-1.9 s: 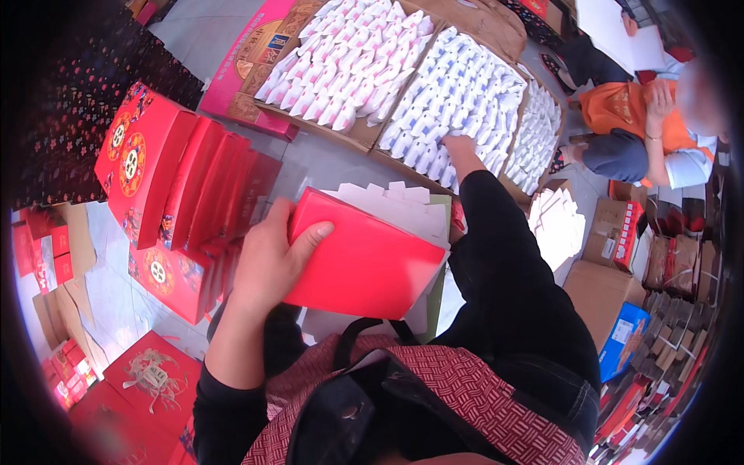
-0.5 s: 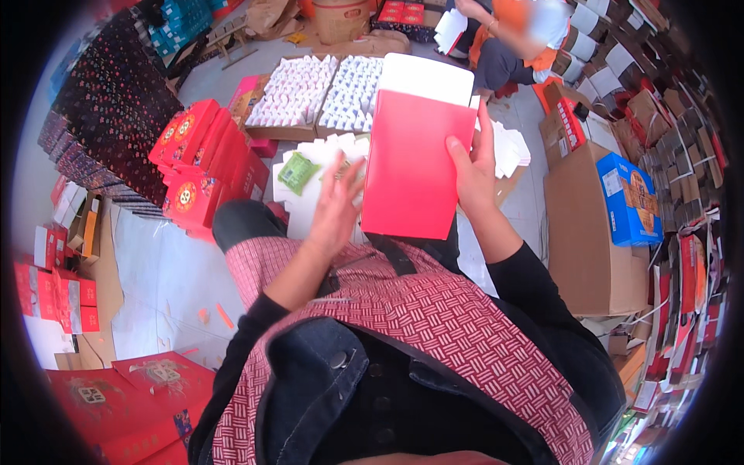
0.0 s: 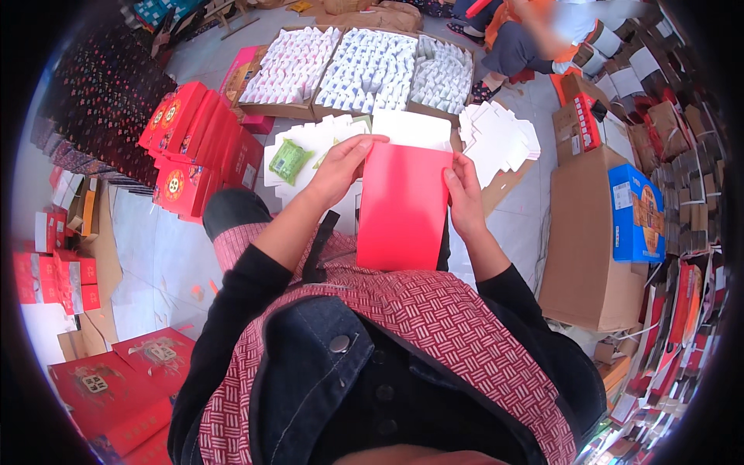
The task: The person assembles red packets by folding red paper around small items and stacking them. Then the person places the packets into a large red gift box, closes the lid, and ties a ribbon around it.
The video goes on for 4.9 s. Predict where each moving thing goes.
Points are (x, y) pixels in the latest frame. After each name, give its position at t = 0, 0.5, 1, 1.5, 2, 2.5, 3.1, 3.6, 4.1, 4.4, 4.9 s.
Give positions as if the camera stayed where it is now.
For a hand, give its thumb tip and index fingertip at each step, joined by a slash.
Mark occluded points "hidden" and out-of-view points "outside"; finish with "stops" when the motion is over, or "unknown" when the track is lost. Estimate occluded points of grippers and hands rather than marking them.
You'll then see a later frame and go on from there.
red gift box with round emblem: (403, 200) (407, 184) (416, 176) (412, 177) (411, 177) (408, 178) (411, 183) (408, 182) (405, 187) stops
left hand: (369, 140)/(388, 140) (389, 127)/(401, 134) (396, 125)/(407, 126) (395, 126)/(404, 124) (395, 125)/(402, 122) (396, 133)/(391, 108) (403, 138)/(403, 122) (395, 136)/(388, 125) (401, 143)/(399, 129) (388, 132)/(398, 121) (382, 130)/(393, 129)
right hand: (447, 171)/(451, 148) (452, 150)/(445, 143) (461, 112)/(449, 116) (430, 114)/(416, 116) (426, 114)/(414, 115) (425, 126)/(414, 114) (427, 126)/(414, 122) (450, 125)/(441, 123) (448, 138)/(438, 138) (450, 138)/(441, 141) (455, 142)/(444, 144)

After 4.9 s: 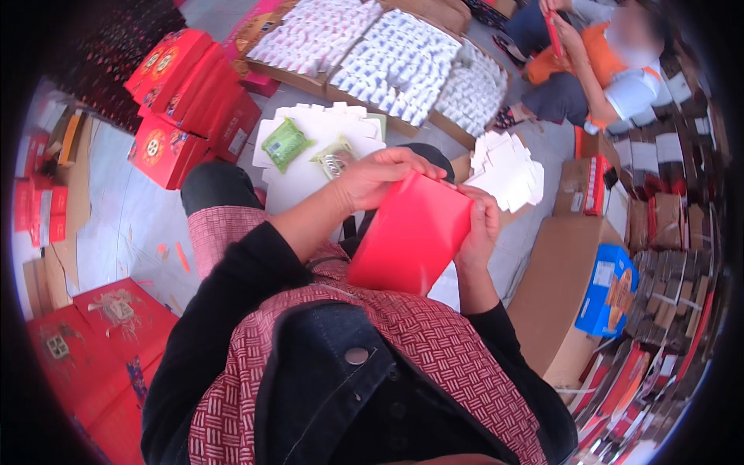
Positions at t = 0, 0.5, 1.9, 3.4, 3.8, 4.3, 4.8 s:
red gift box with round emblem: (410, 236) (420, 215) (143, 155) (157, 143) stops
green snack packet: (286, 144) (286, 144) (286, 144) (300, 134) (346, 165) (386, 167) (369, 201)
yellow-green pastry packet: (335, 159) (335, 159) (335, 159) (356, 153) (359, 159) (399, 148) (368, 186)
left hand: (411, 171)/(424, 174) (391, 256)/(403, 213) (144, 169)/(146, 166) (303, 156)/(292, 119) (337, 152)/(345, 162) (325, 259)/(324, 212) (322, 251)/(327, 216)
right hand: (479, 204)/(467, 200) (478, 189)/(467, 177) (245, 232)/(225, 206) (348, 172)/(379, 146) (363, 155)/(356, 151) (397, 144)/(402, 142) (361, 186)/(373, 166)

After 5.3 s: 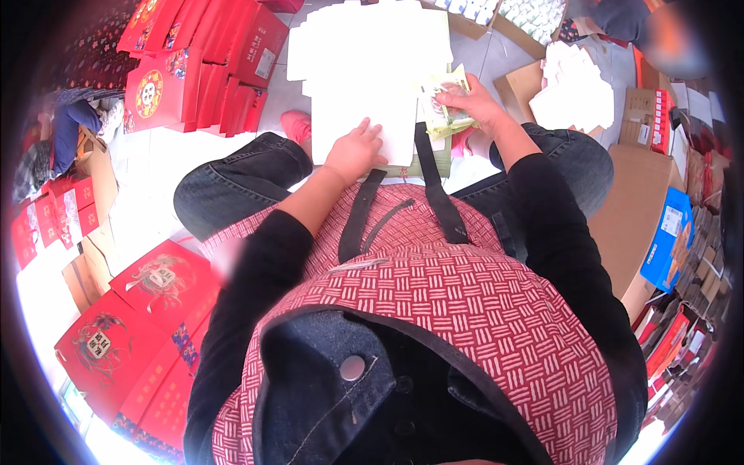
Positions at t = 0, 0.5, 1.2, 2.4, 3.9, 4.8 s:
red and white cardboard box blank: (366, 76) (369, 77) (369, 79) (367, 80) (364, 55) (343, 55)
green snack packet: (445, 114) (478, 72) (488, 41) stops
yellow-green pastry packet: (445, 95) (483, 62) (461, 51) stops
left hand: (381, 165)/(379, 139) (341, 128)/(308, 112) (336, 127)/(318, 117) (321, 124)/(324, 126) (349, 113)/(348, 120) (282, 103)/(276, 90)
right hand: (438, 96)/(450, 79) (492, 75)/(505, 76) (425, 111)/(418, 102) (423, 109)/(423, 108) (422, 99)/(424, 105) (479, 72)/(463, 85)

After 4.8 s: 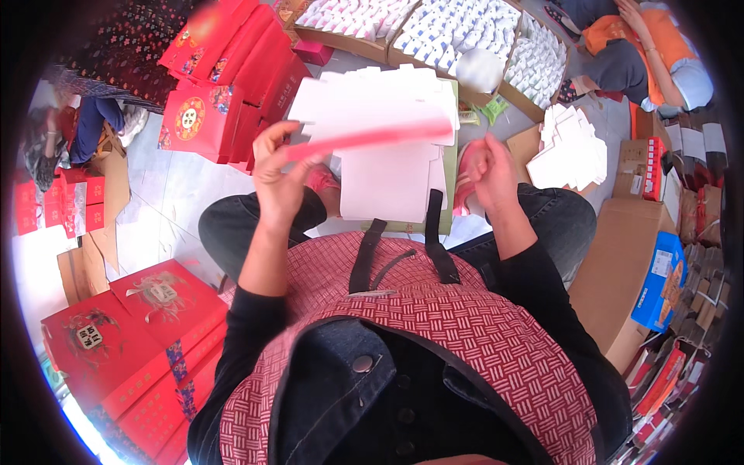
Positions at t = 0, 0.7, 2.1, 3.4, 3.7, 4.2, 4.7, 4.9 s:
red and white cardboard box blank: (370, 122) (539, 203) (477, 222) (446, 222) stops
left hand: (314, 156)/(311, 144) (446, 181)/(452, 159) (432, 191)/(436, 179) (414, 176)/(424, 173) stops
right hand: (481, 141)/(466, 153) (523, 143)/(473, 144) (457, 163)/(428, 158) (473, 204)/(438, 162) (476, 212)/(439, 164) (472, 221)/(438, 171) unknown

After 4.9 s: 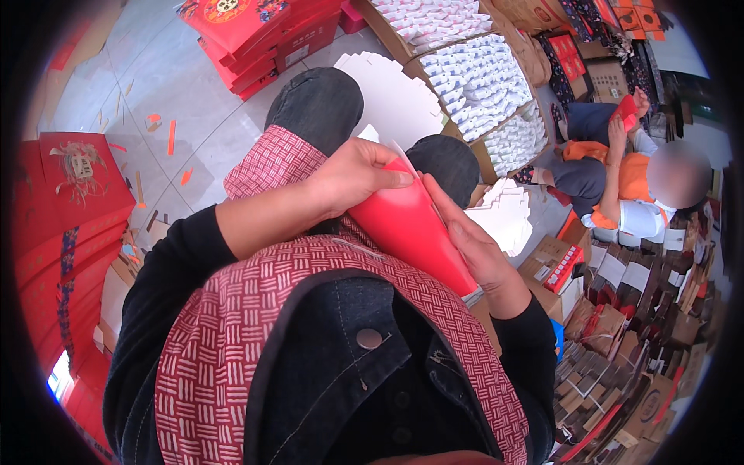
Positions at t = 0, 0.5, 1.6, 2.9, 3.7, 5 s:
red and white cardboard box blank: (409, 228) (405, 228) (420, 215) (463, 141) (457, 139) (445, 171)
left hand: (408, 177)/(412, 180) (405, 179)/(409, 181) (410, 160)/(413, 162) (454, 184)/(453, 167) (452, 182)/(457, 173) (439, 178)/(441, 163)

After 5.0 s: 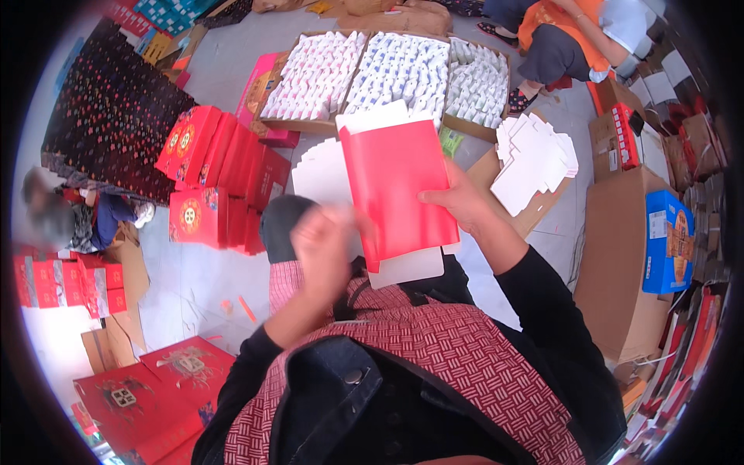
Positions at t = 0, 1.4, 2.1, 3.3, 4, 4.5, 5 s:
red and white cardboard box blank: (399, 192) (401, 203) (410, 217) (412, 214) (413, 218) (412, 217) (404, 219)
left hand: (366, 217)/(366, 201) (351, 146)/(364, 137) (364, 160)/(374, 146) (365, 158)/(368, 148) (410, 155)/(404, 141) (429, 147)/(420, 143) (387, 118)/(382, 104)
right hand: (419, 194)/(419, 158) (429, 126)/(420, 130) (390, 149)/(392, 147) (438, 133)/(433, 133) (443, 132)/(436, 133) (438, 127)/(439, 134) (434, 157)/(432, 146)

